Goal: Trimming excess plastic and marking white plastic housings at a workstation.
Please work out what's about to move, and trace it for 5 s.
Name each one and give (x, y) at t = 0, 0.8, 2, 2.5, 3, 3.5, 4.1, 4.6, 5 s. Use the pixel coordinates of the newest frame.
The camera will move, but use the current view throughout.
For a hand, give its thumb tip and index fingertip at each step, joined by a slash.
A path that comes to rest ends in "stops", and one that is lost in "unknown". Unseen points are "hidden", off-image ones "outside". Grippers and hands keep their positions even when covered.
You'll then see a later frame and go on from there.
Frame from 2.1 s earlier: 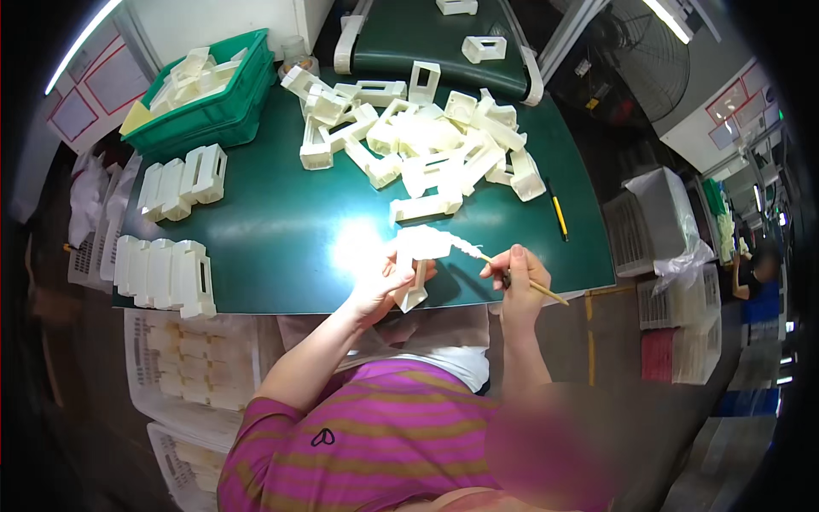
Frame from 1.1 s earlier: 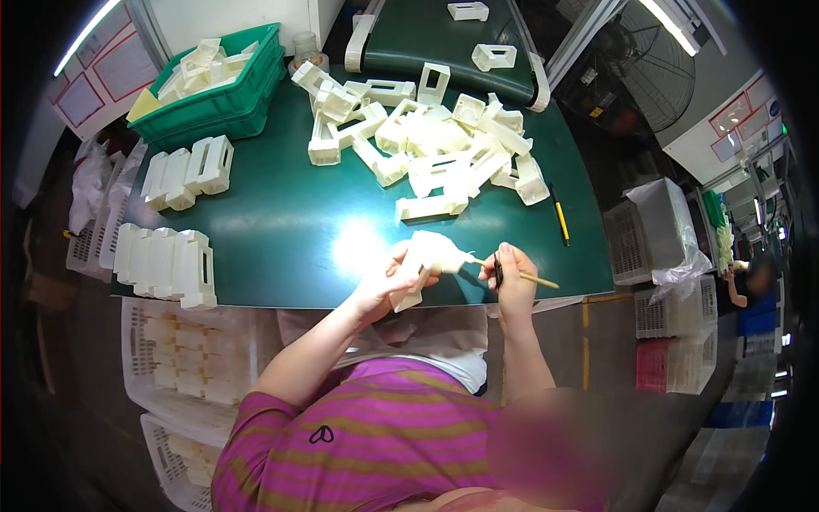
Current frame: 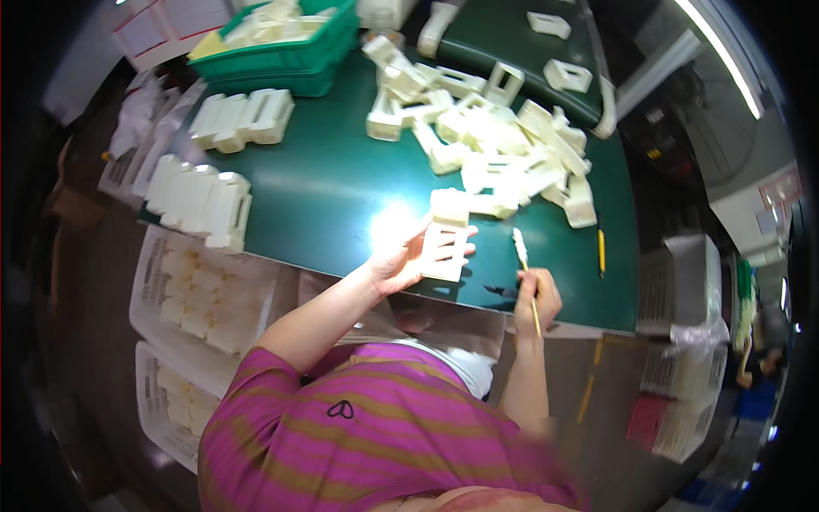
wooden swab stick with white tip: (527, 279) (528, 280) (530, 283) (569, 180) (586, 109) (518, 255) (519, 271) (525, 268) (538, 274)
black craft knife: (504, 292) (505, 294) (508, 303) (588, 119) (573, 120) (506, 258) (491, 243) (505, 250) (532, 271)
white plastic housing: (445, 236) (326, 128) (297, 107) (286, 119) stops
white plastic housing: (567, 76) (567, 76) (567, 76) (567, 76) (557, 110) (476, 236) (459, 257) stops
left hand: (427, 206)/(461, 209) (328, 132)/(326, 104) (302, 127)/(286, 98) (453, 266)/(466, 252) (455, 259)/(467, 248) (474, 236)/(492, 215) (453, 240)/(470, 228) (457, 255)/(471, 234) (458, 256)/(471, 235)
right hand: (530, 273)/(525, 276) (531, 274)/(527, 278) (530, 280)/(526, 285) (581, 120)/(579, 118) (567, 131)/(570, 120) (489, 253)/(494, 242) (497, 275)/(497, 242) (506, 270)/(507, 241) (556, 266)/(539, 246)

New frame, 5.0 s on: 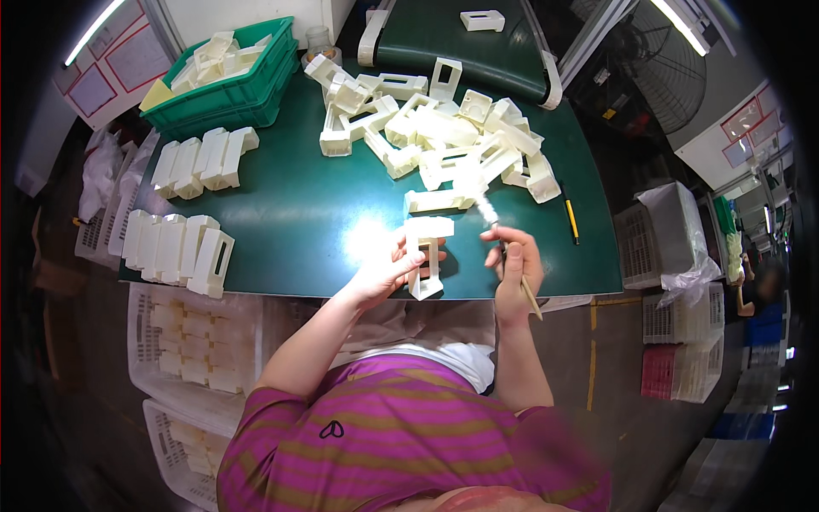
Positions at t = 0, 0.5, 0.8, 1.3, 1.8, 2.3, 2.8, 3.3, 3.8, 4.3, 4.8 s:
wooden swab stick with white tip: (507, 252) (477, 263) (504, 247) (487, 245) (508, 256) (509, 249) (454, 295) (471, 278) (514, 228) (509, 236) (507, 236)
black craft knife: (500, 251) (474, 273) (514, 257) (489, 251) (512, 263) (495, 250) (464, 312) (480, 292) (521, 252) stops
white plastic housing: (426, 256) (424, 255) (425, 255) (427, 258) (398, 247) (399, 230) (369, 245) (376, 240) (335, 161) (271, 160) (250, 162)
left hand: (425, 252)/(435, 230) (426, 257)/(430, 225) (424, 263)/(433, 232) (424, 273)/(432, 236) (391, 233)/(411, 220) (374, 214)/(409, 207) (371, 223)/(397, 206) (378, 221)/(404, 205) (334, 164)/(330, 149) (270, 161)/(279, 147) (247, 177)/(252, 155)
right hand: (522, 241)/(502, 225) (492, 251)/(469, 259) (524, 230)/(502, 240) (500, 223)/(478, 243) (518, 237)/(500, 250) (511, 235)/(504, 242) (474, 289)/(451, 299) (482, 251)/(483, 278) (532, 221)/(526, 236) (528, 225)/(519, 240) (526, 226)/(517, 242)

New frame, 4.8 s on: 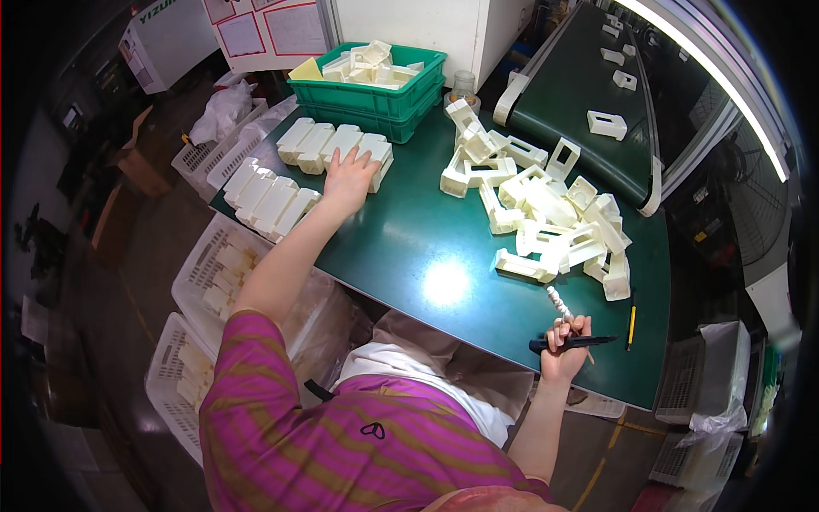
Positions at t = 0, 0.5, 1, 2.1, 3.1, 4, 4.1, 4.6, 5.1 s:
wooden swab stick with white tip: (569, 321) (575, 319) (550, 294) (558, 341) (583, 343) (573, 332) (563, 337) (574, 338) (586, 329)
black craft knife: (572, 343) (574, 342) (536, 289) (546, 317) (579, 324) (567, 330) (558, 346) (580, 349) (579, 332)
white plastic housing: (523, 265) (523, 265) (524, 264) (513, 307) (514, 312) (509, 314) (512, 313) (505, 311) (498, 307)
left hand: (369, 178)/(381, 162) (477, 342)/(490, 284) (487, 356)/(512, 338) (508, 279)/(530, 292) (518, 300)/(533, 295) (512, 309)/(526, 298) (517, 304)/(531, 294) (507, 303)/(519, 299) (502, 290)/(523, 291)
right hand: (589, 318)/(576, 329) (599, 322)/(583, 325) (544, 282)/(542, 265) (545, 335)/(551, 312) (582, 328)/(585, 314) (587, 319)/(565, 325) (581, 325)/(558, 327) (593, 323)/(576, 334) (598, 308)/(581, 317)

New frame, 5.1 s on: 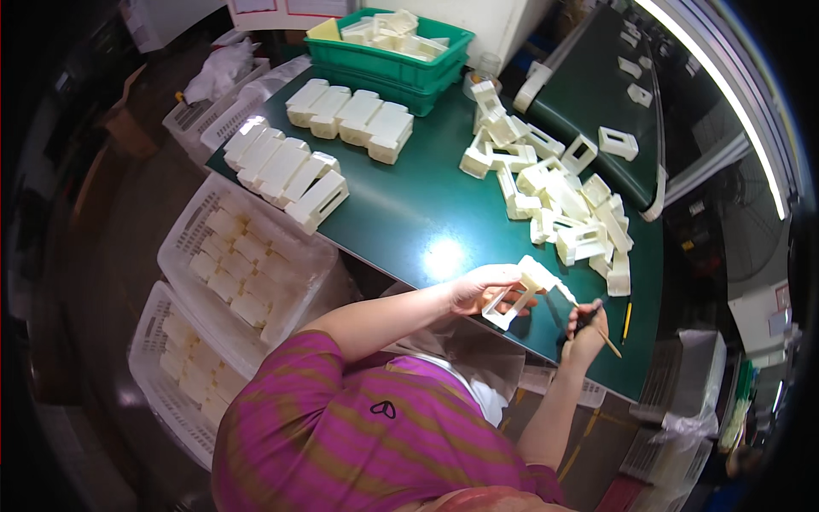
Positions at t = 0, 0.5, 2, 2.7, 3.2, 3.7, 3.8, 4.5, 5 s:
wooden swab stick with white tip: (589, 319) (571, 310) (610, 211) (568, 326) (561, 316) (565, 324) (569, 323) (576, 322) (565, 327)
black craft knife: (582, 321) (579, 317) (607, 195) (561, 316) (551, 296) (560, 299) (564, 301) (573, 339) (565, 342)
white plastic housing: (517, 292) (377, 198) (338, 194) stops
white plastic housing: (578, 155) (578, 155) (556, 212) (513, 279) (511, 283) (512, 288) (512, 285) stops
left hand: (521, 275)/(537, 277) (384, 212)/(376, 178) (527, 297)/(528, 237) (519, 265)/(526, 272) (515, 266)/(523, 272) (515, 271)/(526, 280) (515, 269)/(526, 280) (518, 289)/(526, 280) (518, 290)/(525, 288)
right hand: (602, 300)/(585, 307) (590, 299)/(574, 308) (593, 192)/(595, 191) (574, 322)/(568, 306) (551, 309)/(558, 299) (561, 314)/(566, 307) (567, 312)/(571, 307) (598, 321)/(569, 336) (587, 319)/(559, 341)

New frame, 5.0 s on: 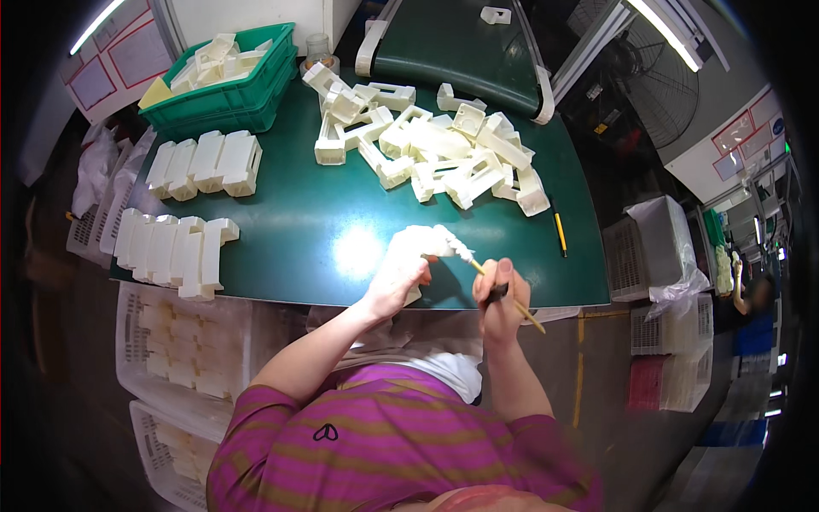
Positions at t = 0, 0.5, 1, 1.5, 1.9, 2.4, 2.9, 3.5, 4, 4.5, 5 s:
wooden swab stick with white tip: (489, 278) (496, 268) (498, 276) (511, 250) (497, 251) (503, 251) (502, 252) (501, 252) (500, 252) (500, 252) (477, 256)
black craft knife: (495, 293) (527, 268) (503, 271) (492, 247) (471, 251) (479, 253) (481, 255) (476, 255) (474, 256) (473, 256) (457, 245)
white plastic housing: (422, 253) (430, 262) (434, 265) (397, 239) (388, 238) (297, 230) (263, 252) (231, 261) stops
white plastic housing: (329, 141) (329, 141) (329, 141) (329, 141) (329, 141) (329, 141) (329, 141) (329, 141) (304, 138) (410, 249) (414, 256)
left hand: (424, 262)/(433, 254) (429, 272)/(436, 254) (435, 273)/(436, 254) (369, 222)/(412, 220) (359, 220)/(402, 218) (302, 237)/(288, 218) (281, 284)/(281, 259) (347, 200)/(318, 153) (315, 147)/(294, 127) (390, 220)/(423, 224) (406, 233)/(427, 230)
right hand: (507, 261)/(489, 294) (513, 246)/(515, 285) (505, 247)/(496, 271) (513, 234)/(503, 250) (491, 238)/(492, 250) (495, 238)/(495, 251) (496, 240)/(496, 253) (494, 240)/(494, 253) (493, 242)/(493, 253) (492, 240)/(492, 253) (461, 254)/(468, 246)

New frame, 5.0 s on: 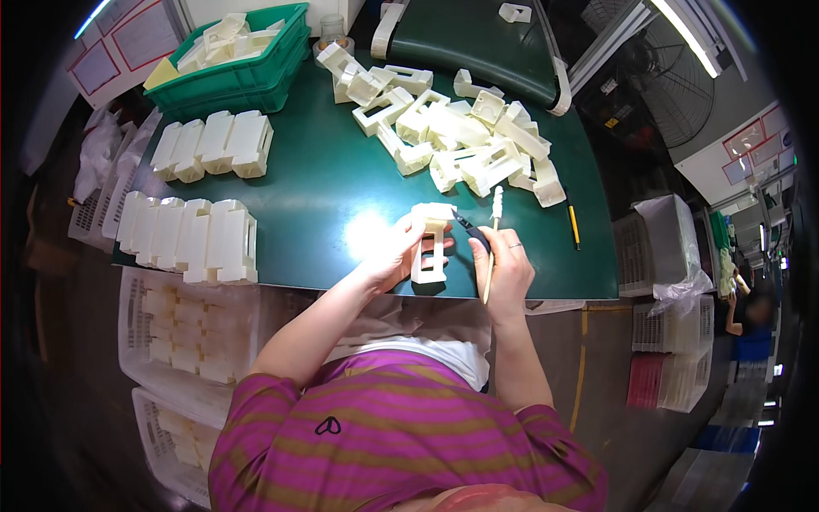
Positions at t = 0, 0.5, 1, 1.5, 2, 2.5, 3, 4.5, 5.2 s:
wooden swab stick with white tip: (493, 243) (497, 244) (489, 252) (512, 249) (502, 238) (526, 238) (503, 253) (518, 247) (494, 245)
black craft knife: (472, 232) (478, 227) (492, 266) (522, 247) (529, 244) (530, 248) (483, 265) (507, 251) (474, 232)
white plastic housing: (429, 242) (430, 247) (427, 249) (423, 248) (434, 251) (411, 215) (283, 125) (280, 136) (280, 136)
white plastic housing: (402, 150) (402, 150) (402, 150) (402, 150) (402, 150) (402, 150) (402, 150) (428, 235) (435, 246)
left hand: (422, 218)/(441, 215) (426, 226)/(441, 220) (432, 236)/(436, 222) (428, 241)/(432, 224) (435, 247)/(442, 229) (402, 193)/(416, 188) (294, 122)/(269, 107) (411, 204)/(446, 210) (431, 226)/(450, 217)
right hand: (476, 241)/(484, 233) (484, 238)/(491, 231) (516, 233)/(491, 261) (524, 224)/(511, 247) (524, 219)/(517, 254) (545, 228)/(526, 248) (504, 238)/(494, 257) (521, 234)/(507, 248) (477, 243)/(486, 235)

